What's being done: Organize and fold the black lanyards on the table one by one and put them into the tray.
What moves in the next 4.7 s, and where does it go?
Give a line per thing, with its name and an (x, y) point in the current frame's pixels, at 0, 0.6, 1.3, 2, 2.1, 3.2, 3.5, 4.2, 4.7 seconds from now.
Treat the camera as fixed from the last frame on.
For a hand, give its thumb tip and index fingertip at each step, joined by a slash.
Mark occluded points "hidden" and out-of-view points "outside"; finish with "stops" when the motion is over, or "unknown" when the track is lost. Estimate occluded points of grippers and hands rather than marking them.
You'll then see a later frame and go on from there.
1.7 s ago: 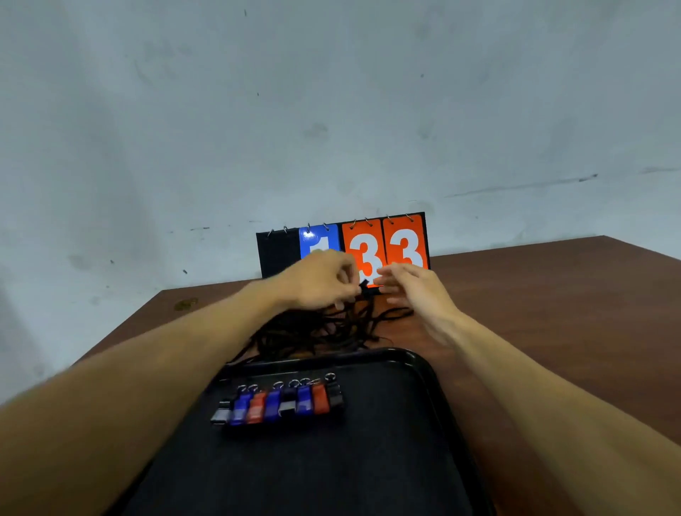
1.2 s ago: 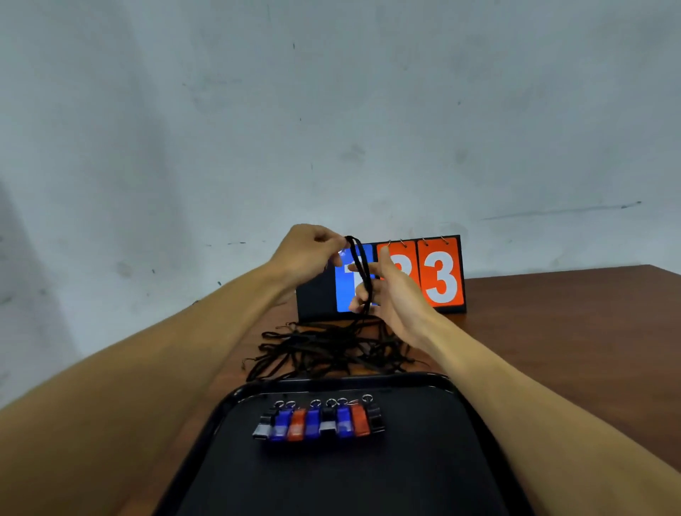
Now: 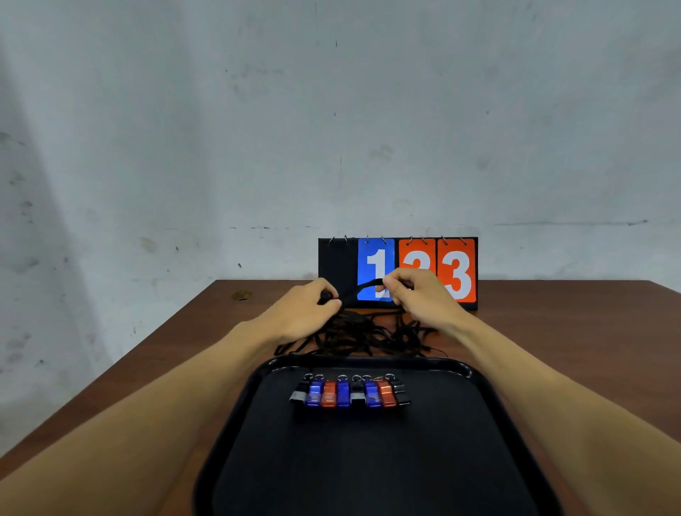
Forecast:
black lanyard: (364, 285) (351, 322) (343, 337) (345, 393) (346, 400) (342, 424) (340, 424) (346, 423) (346, 423)
left hand: (338, 297)/(338, 297) (343, 298)/(339, 275) (289, 354)/(296, 365) (281, 408)/(289, 398) (282, 416)/(290, 409) (275, 423)/(275, 418) (269, 416)/(275, 414) (292, 380)/(309, 377) (354, 324)/(367, 325)
right hand: (386, 275)/(386, 295) (330, 274)/(353, 310) (395, 293)/(401, 314) (410, 369)/(404, 366) (411, 378)/(407, 370) (409, 421)/(405, 411) (408, 421)/(404, 411) (424, 371)/(427, 371) (393, 337)/(397, 341)

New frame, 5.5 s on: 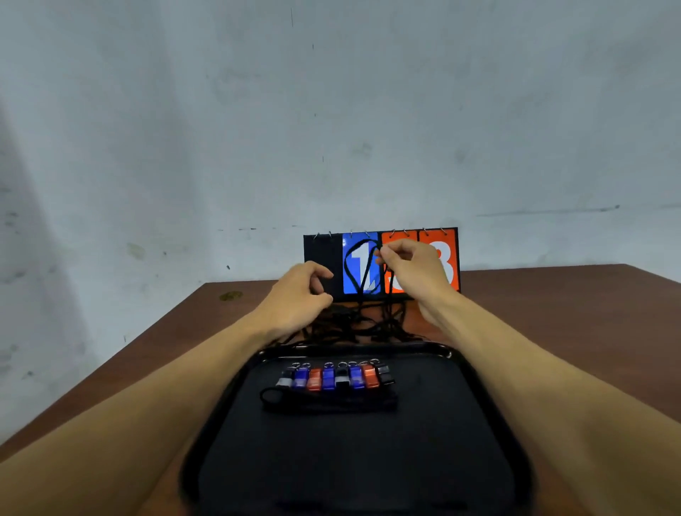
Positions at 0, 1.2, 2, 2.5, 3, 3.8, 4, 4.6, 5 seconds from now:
black lanyard: (369, 277) (420, 284) (317, 366) (330, 352) (304, 340) (315, 368) (317, 379) (323, 411) (326, 412)
left hand: (329, 294)/(333, 275) (334, 263)/(351, 295) (229, 363)/(202, 393) (336, 331)/(343, 369) (338, 262)/(353, 286) (267, 342)/(275, 352) (265, 370)/(270, 370) (267, 416)/(268, 407) (267, 408)/(267, 410)
right hand: (385, 249)/(375, 254) (419, 269)/(408, 280) (400, 337)/(403, 356) (342, 330)/(352, 328) (305, 371)/(308, 358) (358, 353)/(382, 391) (365, 363)/(363, 397) (380, 403)/(384, 400) (386, 409)/(383, 409)

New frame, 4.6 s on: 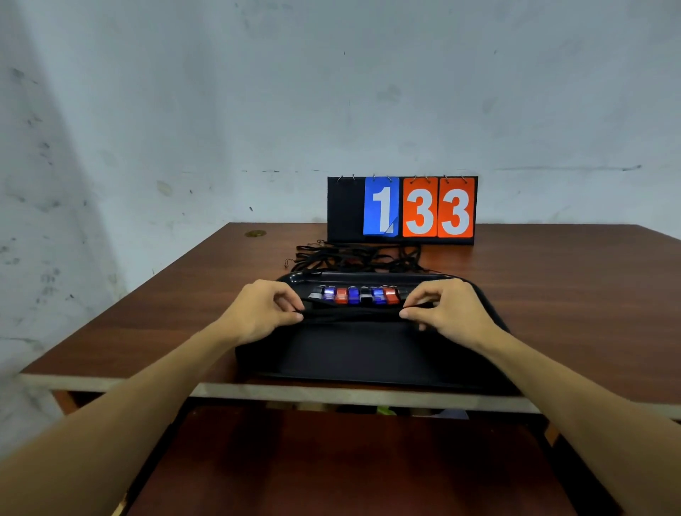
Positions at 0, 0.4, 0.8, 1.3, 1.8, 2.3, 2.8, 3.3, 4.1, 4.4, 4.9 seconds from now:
black lanyard: hidden hidden hidden hidden hidden (375, 263) (396, 230) (425, 195) (405, 201) (427, 224) (422, 207)
left hand: (302, 318)/(303, 311) (301, 313)/(302, 314) (294, 312)/(296, 309) (297, 283)/(289, 285) (343, 252)/(352, 251) (342, 237)/(355, 238) (357, 212)/(368, 202) (425, 210)/(428, 209) (401, 200)/(398, 210) (360, 210)/(368, 213) (411, 237)/(398, 211)
right hand: (401, 312)/(404, 310) (404, 319)/(402, 319) (404, 315)/(399, 311) (416, 288)/(412, 289) (391, 252)/(384, 247) (376, 268)/(375, 266) (398, 198)/(394, 200) (441, 144)/(436, 141) (457, 187)/(446, 187) (457, 186)/(448, 183) (445, 158)/(436, 157)

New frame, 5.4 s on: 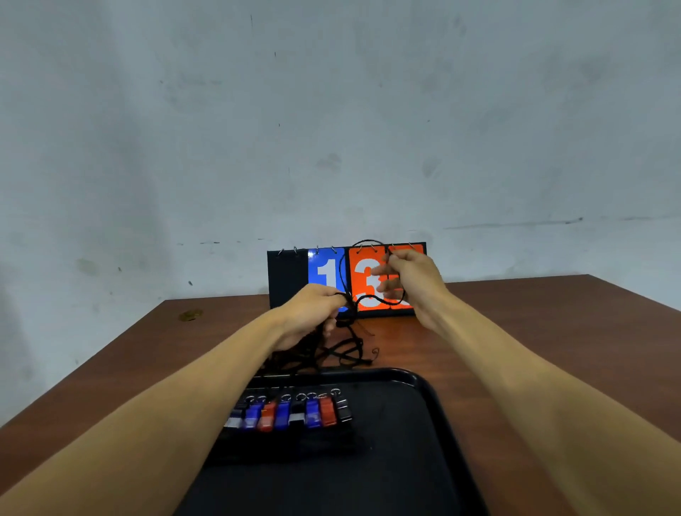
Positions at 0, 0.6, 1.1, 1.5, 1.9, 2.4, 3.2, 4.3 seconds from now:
black lanyard: (352, 289) (336, 292) (339, 289) (340, 290) (349, 289) (344, 267) (307, 307) (259, 344)
left hand: (343, 302)/(340, 311) (324, 307)/(323, 315) (333, 303)/(332, 326) (299, 303)/(289, 310) (346, 294)/(338, 270) (339, 266)/(335, 265) (234, 183)/(238, 193) (195, 323)/(218, 327)
right hand: (393, 258)/(382, 260) (339, 292)/(340, 303) (358, 283)/(354, 293) (393, 268)/(382, 275) (352, 273)/(348, 285) (340, 253)/(341, 275) (294, 250)/(262, 298) (279, 299)/(290, 335)

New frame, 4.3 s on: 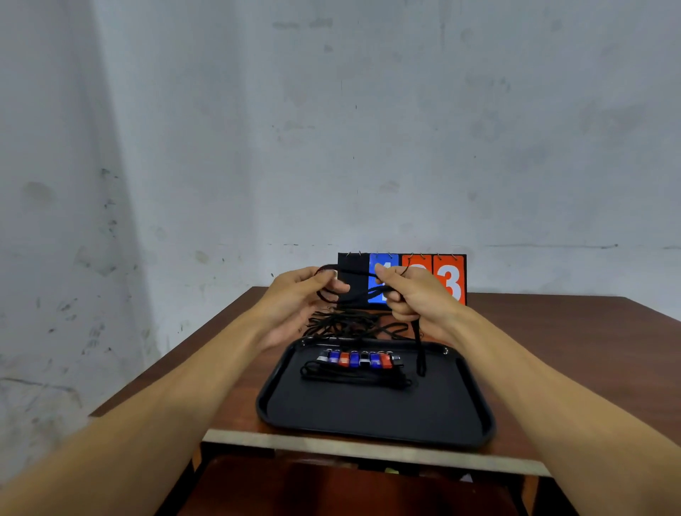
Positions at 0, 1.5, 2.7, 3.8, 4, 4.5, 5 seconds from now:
black lanyard: (365, 288) (346, 366) (348, 382) (355, 382) stops
left hand: (332, 275)/(341, 280) (306, 364)/(312, 362) (299, 374)/(310, 368) (310, 356)/(310, 337) (325, 341)/(331, 331) (358, 314)/(367, 314) (365, 313)/(376, 314)
right hand: (376, 266)/(381, 285) (378, 364)/(387, 373) (388, 385)/(386, 384) (403, 356)/(398, 355) (409, 337)/(402, 335) (417, 321)/(414, 319) (412, 335)/(411, 339)

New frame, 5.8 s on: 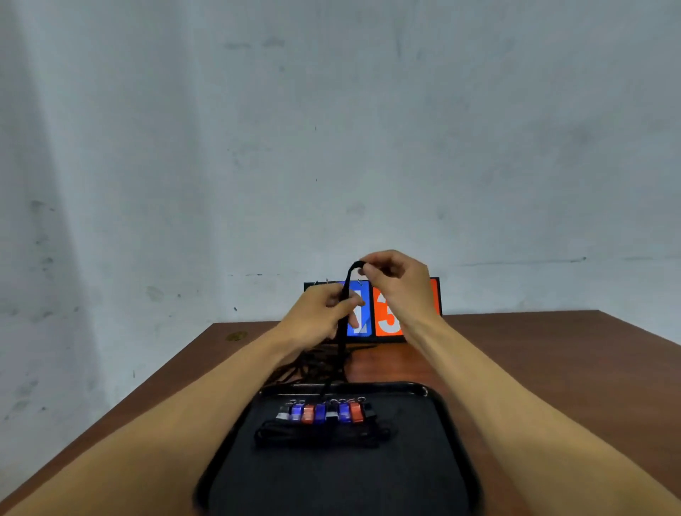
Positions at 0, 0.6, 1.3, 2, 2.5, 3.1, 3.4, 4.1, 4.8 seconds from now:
black lanyard: (344, 314) (341, 332) (311, 371) (312, 438) (309, 457) (306, 467) (298, 477) (312, 454) (311, 449)
left hand: (357, 297)/(362, 304) (338, 286)/(348, 294) (291, 341)/(299, 338) (263, 442)/(272, 426) (260, 447)/(265, 441) (254, 445)/(266, 443) (252, 442)/(265, 440) (263, 449)/(266, 441) (256, 440)/(259, 432)
right hand: (366, 268)/(361, 263) (381, 313)/(364, 321) (340, 379)/(338, 393) (360, 438)/(355, 439) (361, 449)/(355, 439) (356, 441)/(351, 435) (341, 466)/(334, 458) (375, 438)/(369, 441) (369, 440)/(364, 434)

